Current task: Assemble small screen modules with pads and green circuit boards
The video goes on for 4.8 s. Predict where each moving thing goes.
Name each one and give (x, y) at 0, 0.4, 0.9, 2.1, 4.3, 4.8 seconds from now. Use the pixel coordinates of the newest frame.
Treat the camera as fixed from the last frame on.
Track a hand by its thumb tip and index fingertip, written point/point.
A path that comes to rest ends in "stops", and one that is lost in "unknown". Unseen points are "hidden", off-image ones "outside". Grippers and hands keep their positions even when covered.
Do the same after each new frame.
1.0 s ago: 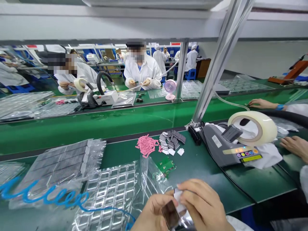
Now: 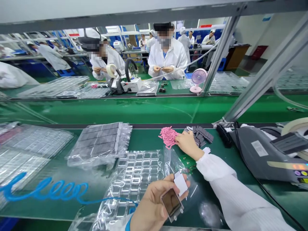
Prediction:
small dark screen module in clear frame: (171, 203) (186, 204) (179, 199) (204, 220) hidden (253, 203)
white square pad: (180, 184) (194, 184) (186, 181) (209, 191) hidden hidden
pink rubber connector strip: hidden hidden hidden outside hidden (248, 190)
left hand: (167, 207)/(176, 190) (182, 216)/(191, 191) (176, 206)/(183, 188) outside/(210, 210) unknown
right hand: (175, 142)/(176, 139) (183, 146)/(185, 143) (182, 145)/(183, 147) (222, 179)/(214, 190) (248, 230)/(244, 228) outside

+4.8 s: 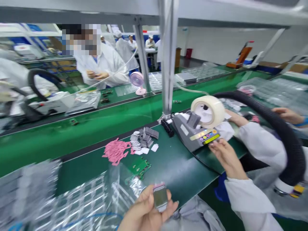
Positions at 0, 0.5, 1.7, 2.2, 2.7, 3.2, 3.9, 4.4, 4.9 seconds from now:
small dark screen module in clear frame: (160, 197) (137, 208) (125, 200) (137, 225) (100, 219) (115, 212) hidden hidden hidden
white square pad: hidden hidden hidden hidden (99, 219) (114, 210) hidden hidden hidden
pink rubber connector strip: (158, 186) (136, 195) (124, 191) (137, 221) (109, 215) (123, 210) hidden hidden hidden
green circuit board: (141, 168) (141, 168) (141, 168) (141, 168) (140, 172) (163, 171) outside outside outside
left hand: (151, 193)/(154, 192) (129, 208)/(138, 203) (120, 199)/(124, 201) (128, 228)/(133, 230) (103, 223)/(103, 208) (118, 214)/(116, 196) outside/(118, 209) outside/(115, 218) outside
right hand: (215, 139)/(214, 142) (193, 200)/(194, 199) (127, 194)/(131, 188) (137, 213)/(142, 208) (138, 167)/(140, 166) (167, 173)/(168, 168) outside unknown

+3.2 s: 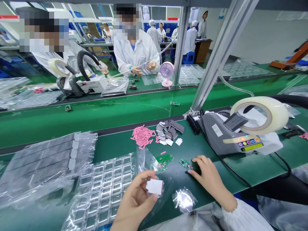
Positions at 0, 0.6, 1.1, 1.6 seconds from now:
green circuit board: (185, 164) (166, 212) (166, 222) (165, 228)
left hand: (158, 191)/(155, 174) (180, 225)/(170, 187) outside/(174, 195) outside/(177, 214)
right hand: (190, 168)/(192, 163) (188, 221)/(177, 216) unknown

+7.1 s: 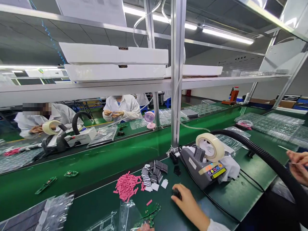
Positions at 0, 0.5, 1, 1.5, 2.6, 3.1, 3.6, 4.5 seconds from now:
black strip of screen films: (177, 194) (168, 201) (178, 198) (178, 193) stops
clear plastic screen frame: hidden hidden (178, 223) outside (298, 216) hidden hidden hidden
right hand: (173, 192)/(174, 188) (167, 206)/(167, 192) (188, 211)/(184, 196) outside/(274, 228) outside outside outside outside

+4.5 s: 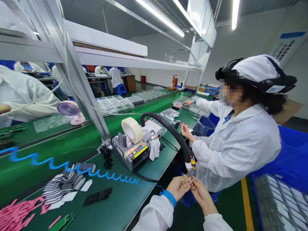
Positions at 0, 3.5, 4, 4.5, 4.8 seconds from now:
dark square screen film: (190, 178) outside outside outside outside
right hand: (192, 176)/(190, 176) outside outside outside outside

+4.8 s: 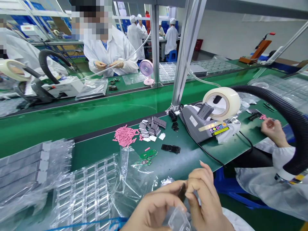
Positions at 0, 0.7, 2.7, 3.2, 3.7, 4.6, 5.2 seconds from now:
clear plastic screen frame: (179, 219) (161, 209) hidden hidden (123, 213) (152, 228) outside
dark square screen film: (182, 192) (162, 183) hidden hidden (137, 193) (164, 200) (168, 217)
left hand: outside/(185, 212) (155, 204)/(164, 190) unknown
right hand: (191, 191)/(190, 202) (174, 188)/(171, 173) unknown

